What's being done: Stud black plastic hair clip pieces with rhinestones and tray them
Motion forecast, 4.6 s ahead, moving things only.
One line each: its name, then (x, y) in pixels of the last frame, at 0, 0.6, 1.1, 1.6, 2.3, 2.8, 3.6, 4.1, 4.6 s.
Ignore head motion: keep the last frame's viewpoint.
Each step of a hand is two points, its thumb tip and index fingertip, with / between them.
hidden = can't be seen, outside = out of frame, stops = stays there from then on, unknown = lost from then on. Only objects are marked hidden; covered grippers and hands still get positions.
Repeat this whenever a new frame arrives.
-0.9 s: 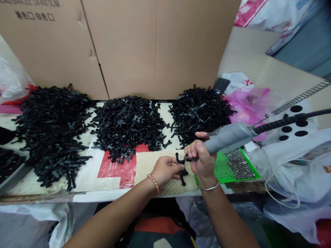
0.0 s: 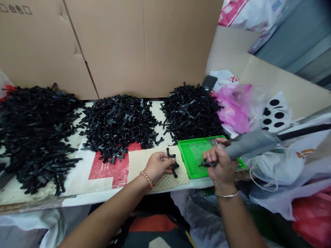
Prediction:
grey electric screwdriver: (242, 147) (232, 149) (231, 149) (241, 145) (216, 143) (218, 146) (209, 149) (248, 148) (234, 149)
right hand: (217, 145)/(219, 142) (211, 148)/(213, 145) (210, 148)/(212, 145) (214, 145)/(213, 139) (193, 145)/(193, 140) (193, 146)/(194, 140) (183, 153)/(184, 149) (217, 148)/(219, 143) (212, 148)/(213, 145)

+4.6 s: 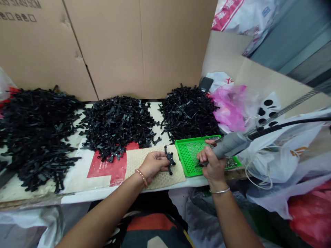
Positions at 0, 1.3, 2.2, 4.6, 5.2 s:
grey electric screwdriver: (227, 147) (210, 134) (206, 135) hidden hidden
left hand: (174, 162)/(171, 157) (174, 162)/(172, 157) (174, 162)/(173, 157) outside outside
right hand: (206, 146)/(207, 143) (185, 135)/(185, 131) (182, 136)/(183, 132) unknown

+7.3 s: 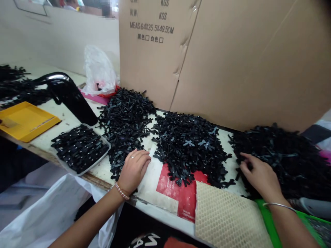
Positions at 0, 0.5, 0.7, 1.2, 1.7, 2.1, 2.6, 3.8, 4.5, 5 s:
black plastic strip with holes: (243, 164) (278, 180) (258, 201) (230, 241) (225, 227) (217, 224) (221, 231) (219, 230) (213, 233) (222, 247)
curved black plastic bar: hidden hidden hidden (134, 156) (202, 223) (203, 228) (207, 238) (187, 215) stops
curved black plastic bar: hidden hidden hidden hidden hidden hidden hidden hidden (151, 160) (222, 238)
right hand: (242, 161)/(240, 154) (271, 179)/(277, 177) (263, 205)/(263, 188) outside/(239, 243) outside/(233, 231) (227, 243)/(223, 229) outside/(234, 239) (226, 245)/(228, 234) outside/(223, 244) outside

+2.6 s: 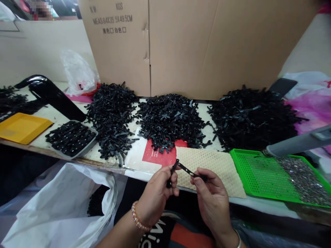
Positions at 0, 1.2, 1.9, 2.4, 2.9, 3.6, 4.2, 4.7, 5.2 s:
black plastic strip with holes: (188, 171) (188, 172) (181, 173) (185, 178) (187, 180) (186, 178) (181, 177) (186, 174) (188, 186)
curved black plastic bar: (172, 174) (162, 167) stops
curved black plastic bar: hidden hidden (127, 131) (184, 171) (186, 173) (184, 172) (178, 166) (183, 166) (180, 174)
forked black plastic piece: hidden hidden hidden hidden hidden hidden (207, 145) (209, 142) (188, 167)
left hand: (174, 169)/(180, 172) (146, 154)/(150, 148) (129, 133)/(130, 130) (185, 175)/(189, 183) (186, 177)/(186, 190) (185, 175)/(185, 189) (181, 166)/(183, 175) (186, 167)/(187, 177) (188, 178)/(189, 183)
right hand: (196, 179)/(198, 174) (192, 179)/(196, 174) (186, 182)/(188, 179) (192, 189)/(189, 182) (194, 188)/(190, 184) (190, 186)/(185, 180) (212, 144)/(208, 144) (209, 146)/(207, 147) (195, 170)/(195, 158)

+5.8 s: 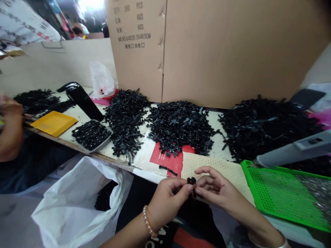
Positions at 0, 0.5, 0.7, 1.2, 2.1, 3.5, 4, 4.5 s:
grey electric screwdriver: (297, 149) (297, 149) (297, 149) (297, 149) (297, 149) outside outside outside
black plastic strip with holes: (193, 189) (195, 191) (196, 191) (196, 193) (197, 192) (232, 178) (234, 182) (233, 182)
forked black plastic piece: (191, 181) (195, 171) (196, 170) (196, 172) (198, 171) hidden hidden hidden
left hand: (193, 184)/(195, 197) (200, 188)/(202, 202) (200, 187)/(201, 201) (203, 190)/(202, 201) (203, 184)/(202, 195) (244, 177)/(230, 176) (248, 184)/(234, 180) (248, 184)/(232, 180)
right hand: (198, 187)/(196, 175) (198, 176)/(194, 163) (199, 175)/(196, 163) (199, 176)/(195, 164) (199, 175)/(197, 164) (290, 146)/(306, 133) (326, 150)/(319, 148) (286, 144)/(282, 143)

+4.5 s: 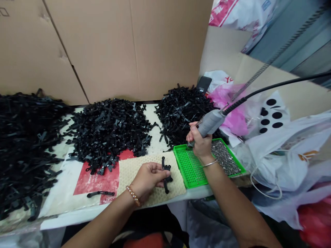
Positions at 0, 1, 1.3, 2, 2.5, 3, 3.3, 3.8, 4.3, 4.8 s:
grey electric screwdriver: (208, 125) hidden hidden (199, 153) (195, 153) (191, 154) (183, 148) (228, 133) (211, 128) (209, 129)

